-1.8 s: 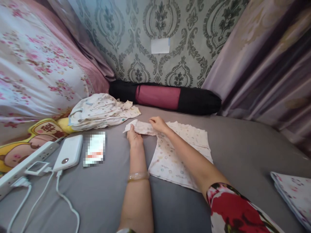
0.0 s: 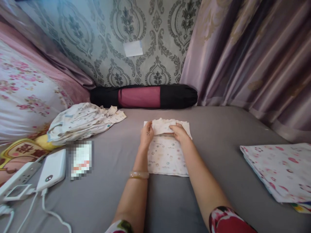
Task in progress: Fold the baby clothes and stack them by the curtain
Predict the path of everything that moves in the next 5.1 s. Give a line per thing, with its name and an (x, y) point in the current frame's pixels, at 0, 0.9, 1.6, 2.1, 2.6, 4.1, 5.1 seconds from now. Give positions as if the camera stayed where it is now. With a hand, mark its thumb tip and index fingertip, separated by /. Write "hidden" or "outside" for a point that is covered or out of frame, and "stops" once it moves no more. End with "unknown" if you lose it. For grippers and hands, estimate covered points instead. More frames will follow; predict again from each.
left hand: (154, 127)/(154, 122) (153, 131)/(152, 127) (159, 129)/(159, 125) (160, 129)/(158, 124) (160, 129)/(156, 124) (163, 129)/(157, 125) (157, 128)/(155, 125)
right hand: (169, 127)/(168, 123) (180, 126)/(179, 122) (162, 129)/(162, 123) (163, 130)/(162, 125) (167, 129)/(169, 124) (164, 119)/(163, 120) (158, 125)/(158, 121)

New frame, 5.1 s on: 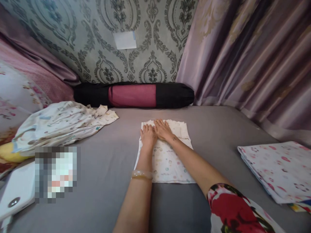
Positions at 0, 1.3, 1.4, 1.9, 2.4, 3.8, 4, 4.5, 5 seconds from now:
left hand: (153, 129)/(151, 126) (154, 137)/(150, 130) (154, 138)/(150, 130) (146, 139)/(141, 130) (142, 152)/(137, 151) (140, 164)/(136, 168) (142, 161)/(139, 163) (144, 159)/(141, 157) (145, 157)/(142, 155)
right hand: (154, 126)/(154, 121) (175, 135)/(174, 127) (175, 136)/(174, 129) (191, 133)/(187, 131) (189, 144)/(189, 141) (191, 182)/(185, 169) (191, 183)/(186, 167) (203, 177)/(190, 166) (200, 175)/(190, 170)

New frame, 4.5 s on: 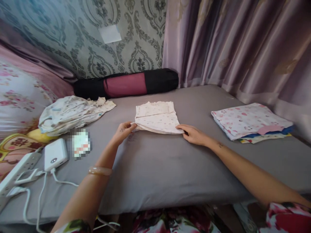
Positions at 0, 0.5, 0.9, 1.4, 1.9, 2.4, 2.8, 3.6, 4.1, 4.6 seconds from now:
white patterned baby shirt: (156, 118) (157, 118) (157, 118) (157, 117) (156, 112) (156, 110) stops
left hand: (138, 125)/(137, 127) (139, 123)/(138, 126) (139, 124)/(138, 126) (139, 126)/(138, 127) (135, 110)/(136, 113) (138, 105)/(138, 107) (139, 105)/(138, 108) (137, 118)/(136, 117) (151, 111)/(152, 108) (152, 110)/(151, 106)
right hand: (184, 134)/(175, 129) (181, 132)/(175, 131) (182, 137)/(178, 136) (181, 121)/(181, 122) (178, 104)/(177, 104) (171, 100)/(172, 101) (172, 101)/(174, 102) (174, 111)/(176, 112) (156, 110)/(155, 107) (154, 110)/(153, 106)

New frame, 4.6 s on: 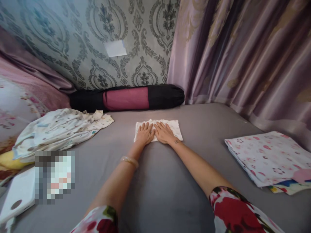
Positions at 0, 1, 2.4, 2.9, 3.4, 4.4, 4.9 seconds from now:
left hand: (154, 130)/(152, 124) (145, 130)/(142, 125) (144, 131)/(143, 126) (143, 130)/(142, 126) (137, 128)/(138, 124) (132, 130)/(134, 123) (131, 126)/(133, 122)
right hand: (156, 131)/(155, 124) (170, 129)/(172, 122) (160, 127)/(161, 121) (154, 128)/(156, 122) (150, 129)/(153, 123) (139, 130)/(142, 123) (135, 130)/(136, 123)

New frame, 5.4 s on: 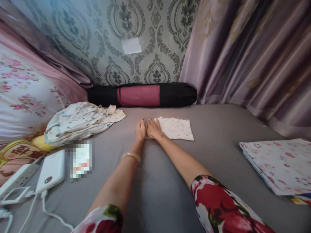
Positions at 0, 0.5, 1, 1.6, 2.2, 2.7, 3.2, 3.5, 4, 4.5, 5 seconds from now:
left hand: (142, 121)/(145, 118) (152, 127)/(155, 121) (155, 126)/(156, 123) (156, 128)/(156, 123) (156, 128)/(155, 123) (156, 128)/(155, 123) (156, 128)/(154, 122) (156, 123)/(154, 125) (152, 122)/(153, 121) (155, 120)/(154, 119) (151, 116)/(151, 115)
right hand: (146, 125)/(147, 120) (154, 127)/(154, 121) (159, 125)/(159, 119) (164, 125)/(164, 119) (169, 125)/(170, 119) (173, 126)/(173, 120) (179, 127)/(181, 121) (181, 123)/(179, 123) (183, 124)/(181, 122) (180, 124)/(180, 121) (186, 118)/(184, 115)

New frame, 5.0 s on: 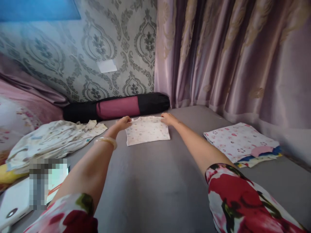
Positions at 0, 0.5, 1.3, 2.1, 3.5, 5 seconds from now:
white patterned baby shirt: (147, 130) (147, 126) (149, 155) stops
left hand: (131, 124)/(131, 123) (125, 124)/(128, 125) (124, 167)/(133, 163) (149, 150)/(149, 142) (150, 149)/(145, 142) (133, 150)/(134, 145)
right hand: (162, 120)/(160, 118) (168, 120)/(162, 118) (175, 157)/(170, 157) (151, 151)/(149, 141) (154, 147)/(155, 140) (159, 144)/(160, 137)

